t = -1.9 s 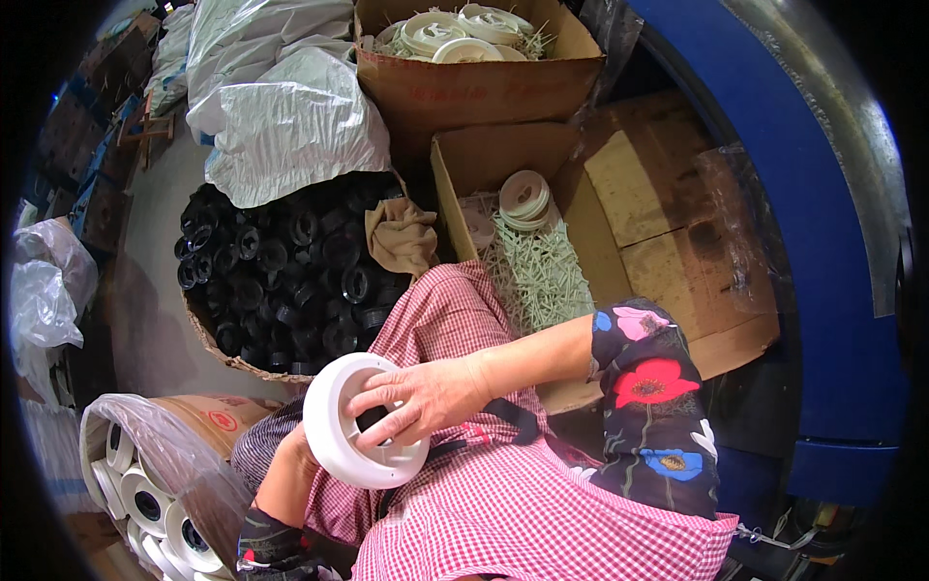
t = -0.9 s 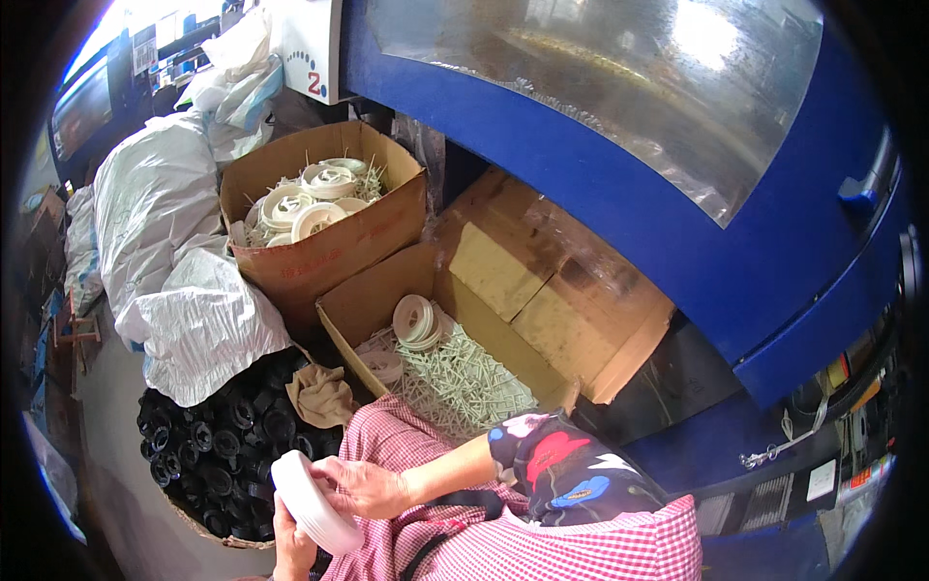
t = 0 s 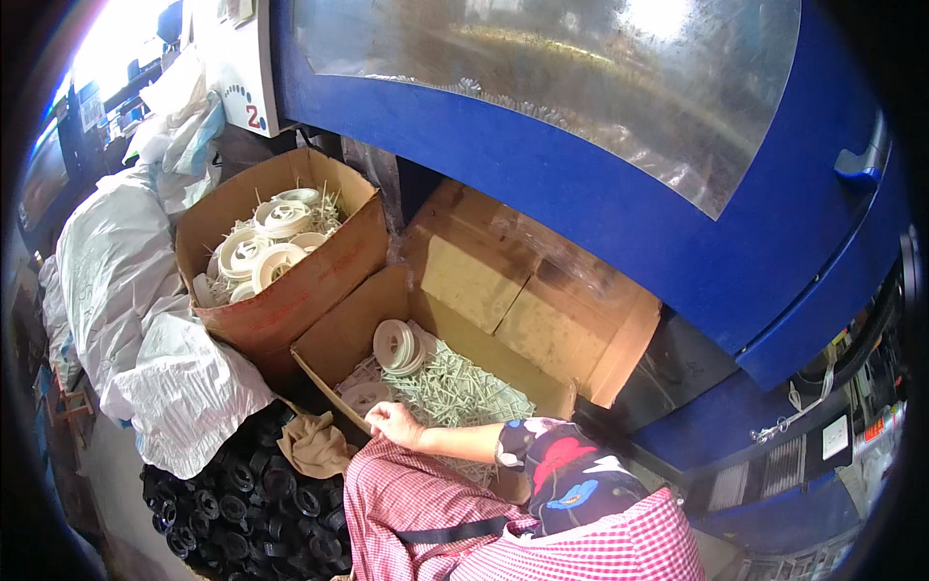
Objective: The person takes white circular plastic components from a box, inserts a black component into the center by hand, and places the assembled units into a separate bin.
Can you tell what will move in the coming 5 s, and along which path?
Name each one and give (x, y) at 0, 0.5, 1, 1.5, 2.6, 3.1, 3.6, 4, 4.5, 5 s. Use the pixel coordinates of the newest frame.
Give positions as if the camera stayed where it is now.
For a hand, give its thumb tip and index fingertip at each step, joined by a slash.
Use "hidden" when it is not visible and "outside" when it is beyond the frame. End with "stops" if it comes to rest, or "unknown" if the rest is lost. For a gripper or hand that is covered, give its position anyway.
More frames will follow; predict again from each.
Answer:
white plastic ring: (396, 346) (396, 346) (400, 336) (413, 372) (427, 419) (417, 398) (416, 409) (222, 479) (269, 558) (269, 558)
white plastic ring: hidden hidden hidden hidden (399, 361) (399, 361) (399, 361) (399, 361) (422, 351) (403, 398)
left hand: (234, 557)/(222, 547) (386, 495)/(379, 477) (432, 471)/(423, 464) (434, 461)/(419, 451) (415, 417)/(409, 419) (390, 415)/(406, 408) (382, 430)/(391, 423) (244, 497)/(239, 507) (428, 431)/(413, 423) (397, 416)/(396, 416)
right hand: (366, 416)/(367, 422) (403, 398)/(403, 391) (406, 374)/(399, 366) (427, 390)/(426, 392) (447, 461)/(443, 430) (441, 360)/(435, 359) (432, 376)/(427, 375) (428, 403)/(424, 382) (437, 361)/(436, 359) (440, 413)/(440, 375)

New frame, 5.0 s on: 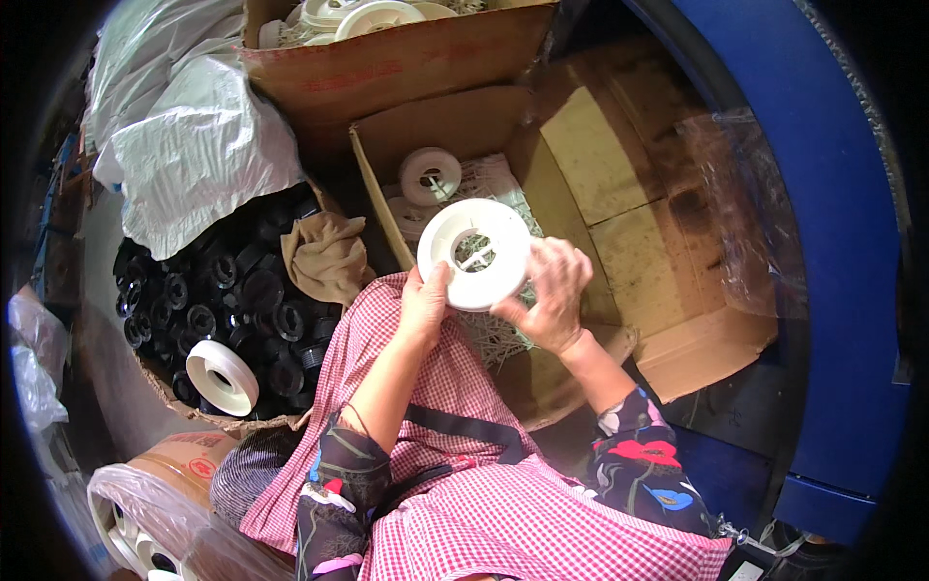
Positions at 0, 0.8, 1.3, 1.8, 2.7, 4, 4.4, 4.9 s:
white plastic ring: (475, 254) (427, 236) (188, 302) stops
white plastic ring: hidden hidden (426, 224) (461, 237) (446, 231) (253, 288) stops
white plastic ring: (431, 177) (431, 177) (431, 177) (431, 177) (431, 177) (430, 202) (467, 229) (482, 274)
left hand: (447, 262)/(444, 258) (390, 262)/(381, 252) (207, 325)/(195, 323) (439, 249)/(430, 241) (410, 247)/(423, 239) (362, 299)/(326, 256) (451, 244)/(416, 218) (465, 273)/(439, 256)
right hand: (505, 294)/(531, 248) (509, 195)/(510, 191) (431, 234)/(434, 228) (528, 228)/(517, 218) (516, 252)/(529, 220) (463, 201)/(462, 211) (493, 321)/(498, 270) (480, 343)/(471, 287)

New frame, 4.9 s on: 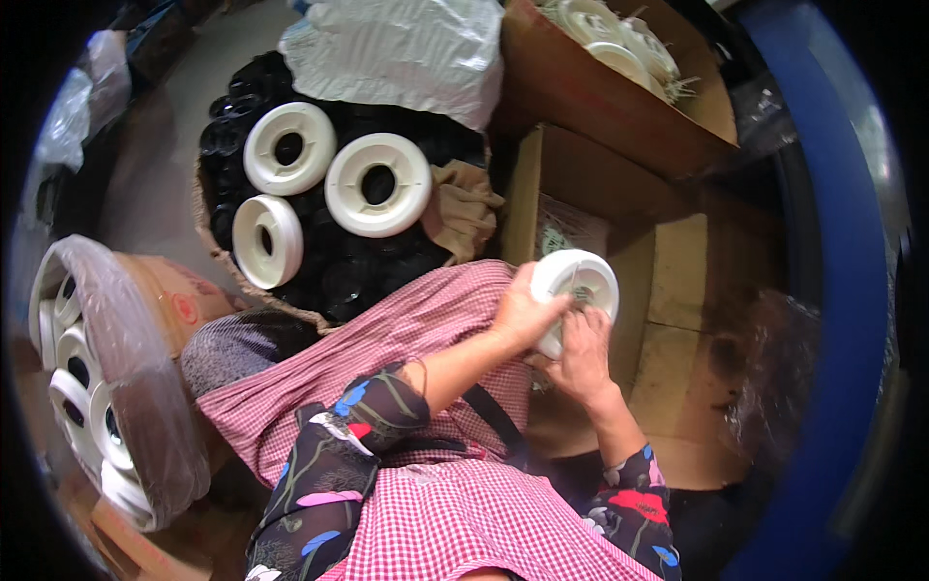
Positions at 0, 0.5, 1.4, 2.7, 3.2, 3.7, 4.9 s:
white plastic ring: (267, 241) (267, 241) (267, 241) (267, 241) (267, 241) (294, 238) (259, 351)
white plastic ring: (573, 301) (562, 308) (467, 312) (401, 312) (129, 314) (133, 488) (133, 488)
black plastic insert: hidden hidden hidden hidden (106, 320) (87, 435) (87, 435)
left hand: (566, 293)/(548, 267) (524, 282)/(551, 296) (377, 260)/(348, 255) (353, 326)/(380, 298) (145, 360)/(115, 341) (172, 353)/(166, 338) (276, 377)/(235, 320)
right hand: (539, 354)/(564, 306) (619, 340)/(590, 293) (458, 382)/(464, 333) (397, 398)/(369, 318) (321, 252)/(336, 249) (293, 233)/(324, 213) (292, 385)/(282, 315)

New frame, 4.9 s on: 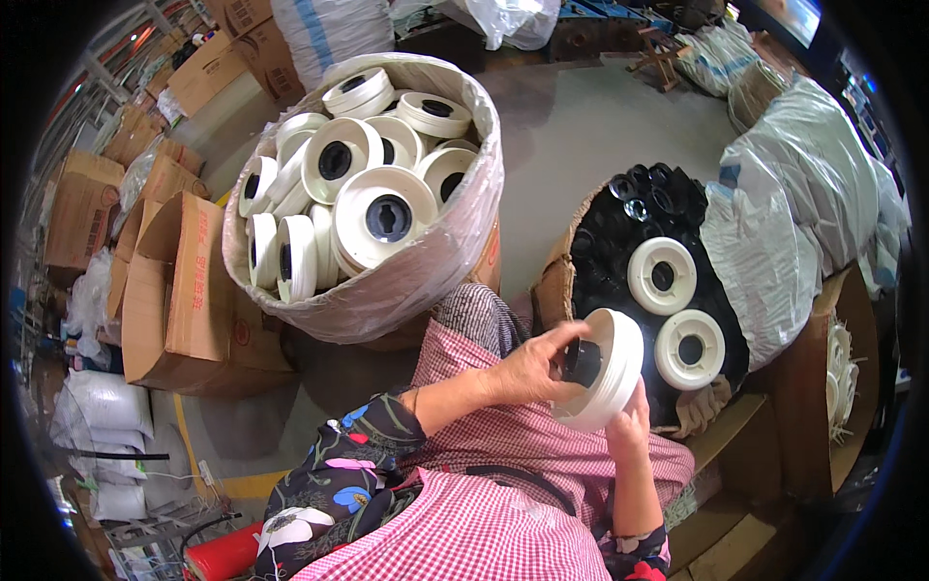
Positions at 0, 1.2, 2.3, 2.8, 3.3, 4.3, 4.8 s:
white plastic ring: (599, 369) (571, 385) (272, 176) (276, 162) stops
white plastic ring: (690, 350) (690, 350) (683, 345) (693, 346) (659, 397) (616, 407) (611, 373)
black plastic insert: (582, 362) (558, 361) hidden hidden hidden hidden hidden
left hand: (585, 392)/(591, 328) (569, 385)/(572, 357) (275, 140)/(256, 151) (599, 369)/(606, 340) (600, 341)/(608, 337) (626, 378)/(631, 401) (616, 366)/(604, 343)
right hand: (617, 415)/(615, 363) (586, 376)/(589, 361) (645, 373)/(677, 345) (678, 366)/(685, 353) (668, 421)/(665, 399) (617, 443)/(616, 439) (608, 394)/(590, 395)

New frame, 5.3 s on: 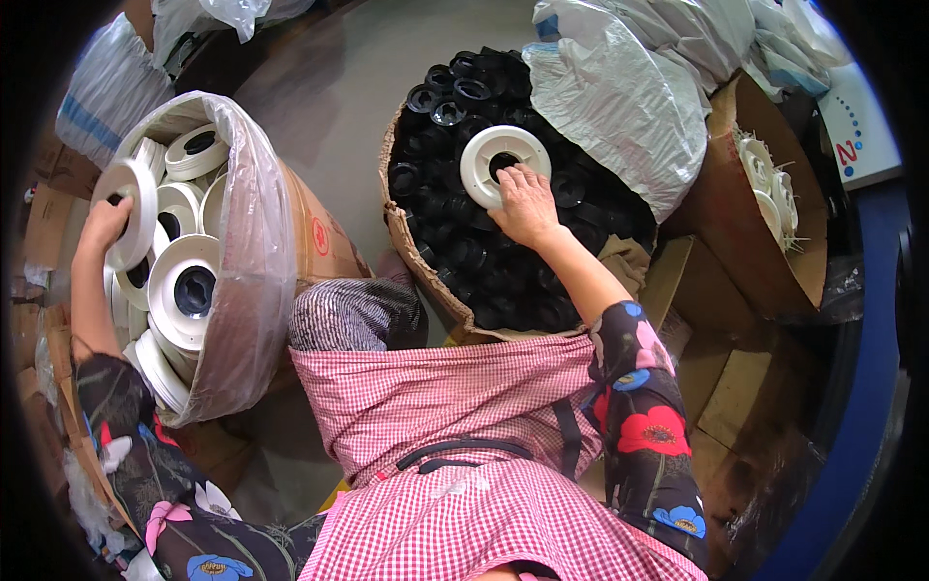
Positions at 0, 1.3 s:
white plastic ring: (505, 167) (544, 219)
white plastic ring: (125, 214) (143, 172)
black plastic insert: (115, 202) (147, 181)
left hand: (123, 192)/(105, 197) (532, 247)/(522, 209)
right hand: (493, 210)/(500, 180) (570, 276)/(561, 230)

